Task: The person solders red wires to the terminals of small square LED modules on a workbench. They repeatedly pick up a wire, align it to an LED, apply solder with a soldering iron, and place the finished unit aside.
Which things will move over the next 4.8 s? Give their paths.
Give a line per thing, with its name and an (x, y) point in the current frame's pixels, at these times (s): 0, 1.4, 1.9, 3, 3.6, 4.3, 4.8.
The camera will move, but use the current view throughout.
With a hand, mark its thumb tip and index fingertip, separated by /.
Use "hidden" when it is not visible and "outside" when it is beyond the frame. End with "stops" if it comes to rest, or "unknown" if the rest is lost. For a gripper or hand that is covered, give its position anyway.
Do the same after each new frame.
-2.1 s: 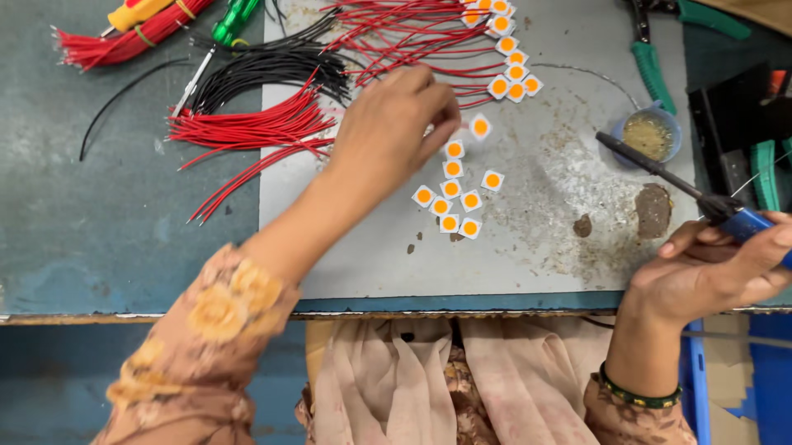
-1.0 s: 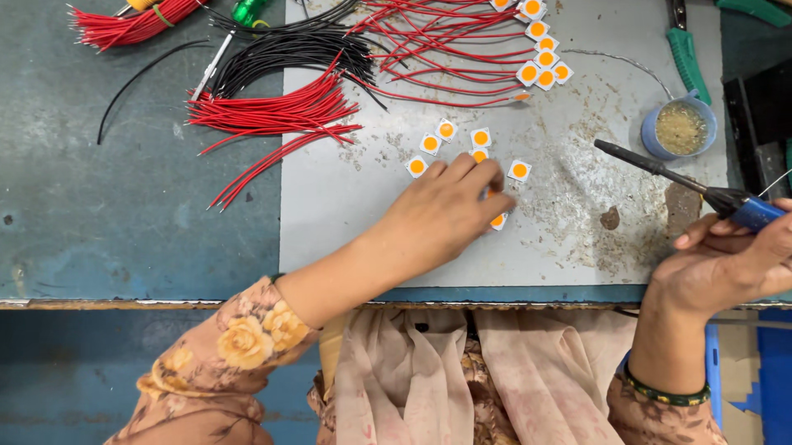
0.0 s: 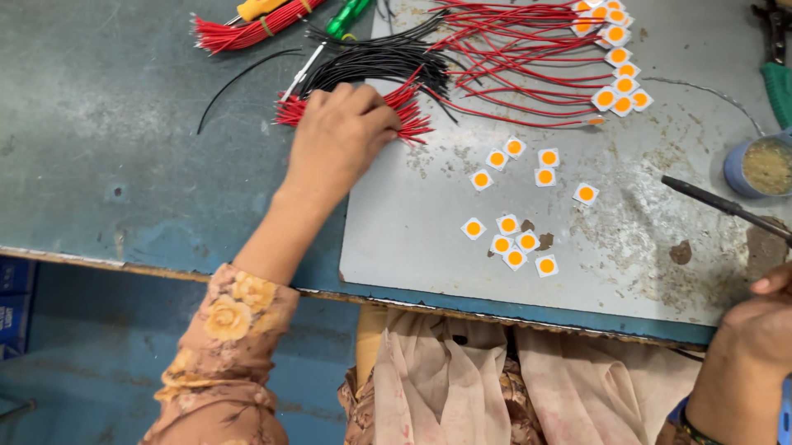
blue soldering iron: (755, 220) (620, 285) (602, 280) (574, 274) (592, 265) (583, 255) (657, 258)
red wire: (340, 138) (373, 227) (372, 227) (381, 224) stops
left hand: (394, 136)/(390, 125) (462, 254)/(459, 244) (460, 255)/(460, 242) (468, 248)/(462, 245) (467, 245)/(465, 242) (464, 243)/(464, 241) (458, 244)/(463, 239)
right hand: outside (648, 288)/(660, 267) (622, 294)/(654, 261) (573, 278)/(618, 255) (588, 282)/(625, 264) (583, 278)/(617, 266) (671, 297)/(683, 288)

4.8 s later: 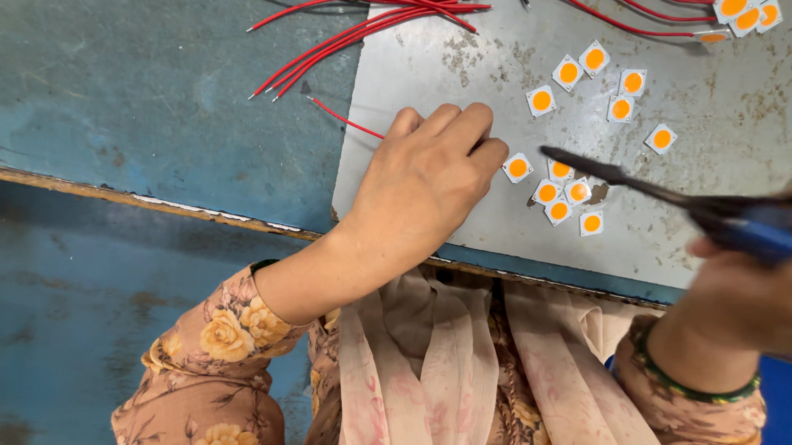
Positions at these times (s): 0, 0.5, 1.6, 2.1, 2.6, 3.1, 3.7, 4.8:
blue soldering iron: (718, 218) (732, 185) (766, 258) (735, 237) (709, 219) (717, 291) (714, 291) (707, 300)
square LED module: (517, 168) (513, 169) (659, 26) stops
red wire: (380, 136) (372, 141) outside outside stops
red wire: hidden hidden hidden hidden outside (391, 184) (401, 204) (397, 193)
left hand: (474, 170)/(481, 165) (473, 177)/(473, 174) (602, 34)/(600, 14) (411, 6)/outside outside (493, 219)/(500, 203) (498, 245)/(506, 233) (496, 226)/(500, 211)
right hand: (736, 266)/(725, 251) outside/(781, 298) outside/(786, 271) unknown

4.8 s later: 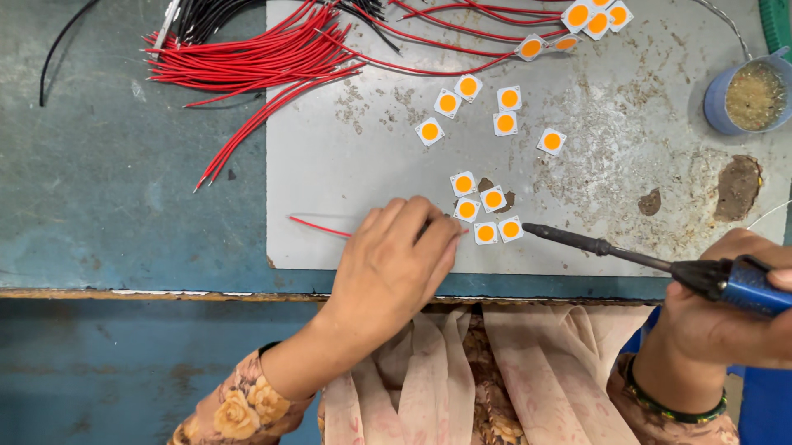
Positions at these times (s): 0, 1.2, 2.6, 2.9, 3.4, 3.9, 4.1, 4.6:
blue soldering iron: (708, 278) (650, 285) (629, 284) (620, 289) (599, 299) (716, 290) (743, 268) (762, 217)
square LED module: (485, 232) (485, 232) (485, 232) (485, 232) (485, 232) (485, 232) (485, 232) (474, 212)
red wire: (350, 235) (353, 232) (356, 228) (358, 228) (361, 225) (359, 227) (359, 227) (345, 205)
left hand: (451, 246)/(450, 232) (440, 243)/(456, 234) (445, 247)/(464, 232) (448, 246)/(463, 232) (449, 243)/(463, 232) (448, 244)/(464, 228) (450, 245)/(463, 229) (430, 221)/(431, 204)
right hand: (774, 292)/(785, 270) (706, 300)/(708, 281) (674, 306)/(678, 274) (658, 297)/(674, 274) (592, 298)/(629, 274) (770, 308)/(736, 299) outside/(760, 299) outside/(777, 239)

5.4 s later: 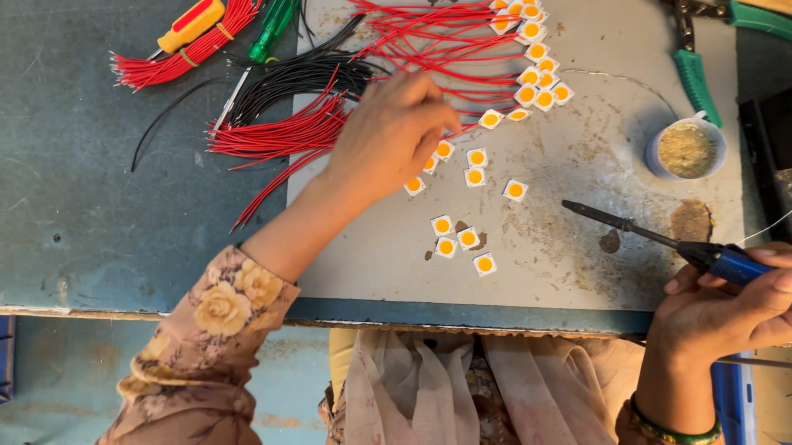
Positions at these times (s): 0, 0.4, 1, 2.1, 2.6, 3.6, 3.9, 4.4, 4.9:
blue soldering iron: (708, 257) (709, 248) (711, 258) (727, 253) (684, 287) (570, 282) (565, 284) (564, 278) (573, 280)
square LED module: (476, 158) (476, 158) (496, 173) (501, 190) stops
square LED module: (475, 177) (475, 177) (484, 190) (483, 200) stops
red wire: hidden hidden hidden (288, 178) (378, 276) (375, 285) (374, 284) (382, 290) (382, 289)
left hand: (438, 128)/(452, 124) (441, 111)/(461, 100) (471, 182)/(504, 160) (351, 168)/(346, 163) (436, 269)/(434, 258) (443, 269)/(437, 260) stops
right hand: (786, 289)/(739, 274) (780, 274)/(733, 262) outside/(743, 272) outside/(761, 267) (777, 326)/(721, 299) (589, 307)/(617, 260) (583, 302)/(618, 261) (595, 278)/(611, 258) (593, 293)/(615, 261)

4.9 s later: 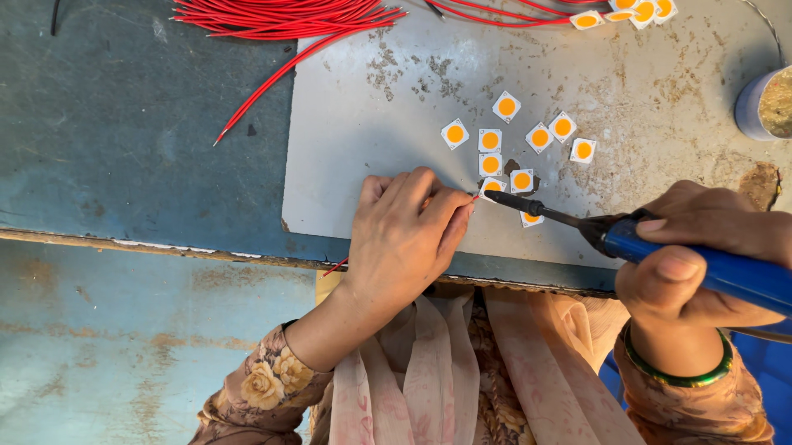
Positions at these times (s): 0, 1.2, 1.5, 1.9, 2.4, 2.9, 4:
blue soldering iron: (631, 240) (655, 232) (694, 227) (766, 187) outside (781, 221) (772, 210)
square LED module: (493, 189) (493, 189) (493, 189) (495, 192) (591, 39) outside hidden
red wire: (396, 231) (427, 204) (428, 203) (421, 202) (479, 26) outside hidden
left hand: (469, 209)/(460, 203) (471, 208)/(458, 209) (471, 206)/(457, 207) (465, 205)/(456, 204) (524, 33)/(523, 28) outside (378, 51)/(369, 40)
right hand: (667, 258)/(675, 223) (687, 256)/(686, 225) (775, 266)/(723, 242) outside/(758, 239) outside outside outside/(788, 222)

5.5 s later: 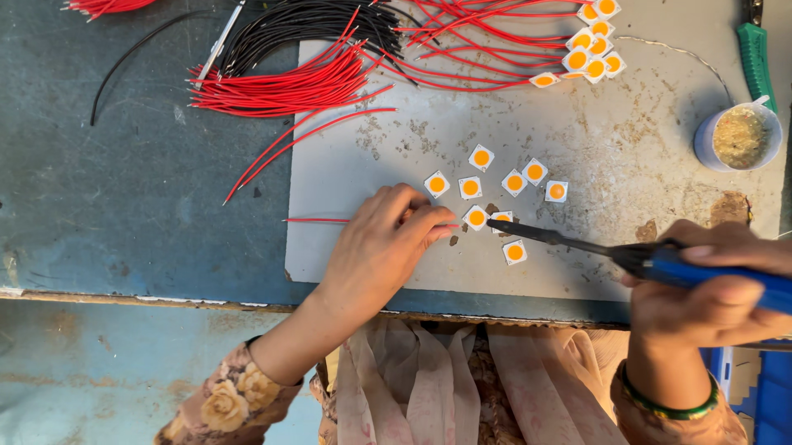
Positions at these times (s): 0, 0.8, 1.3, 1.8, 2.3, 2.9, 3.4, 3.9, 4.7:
blue soldering iron: (656, 262) (614, 262) (612, 260) (603, 253) (606, 249) (769, 227) (779, 224) (735, 207) hidden
square LED module: (475, 218) (475, 218) (475, 218) (475, 218) (475, 218) (474, 219) (557, 139) (584, 98) (584, 98)
red wire: (348, 221) (354, 219) (354, 220) (357, 218) (359, 218) (355, 218) (456, 114) (488, 89) (488, 89)
left hand: (451, 238)/(444, 217) (458, 225)/(451, 217) (456, 225)/(451, 217) (456, 226)/(454, 216) (456, 225)/(455, 215) (455, 224)/(453, 215) (520, 132)/(513, 123) (369, 76)/(359, 69) (375, 131)/(377, 109)
right hand: (736, 290)/(713, 253) (645, 287)/(662, 246) (641, 282)/(661, 240) (617, 264)/(642, 230) (623, 254)/(647, 234) outside/(764, 261) outside outside/(742, 246) unknown

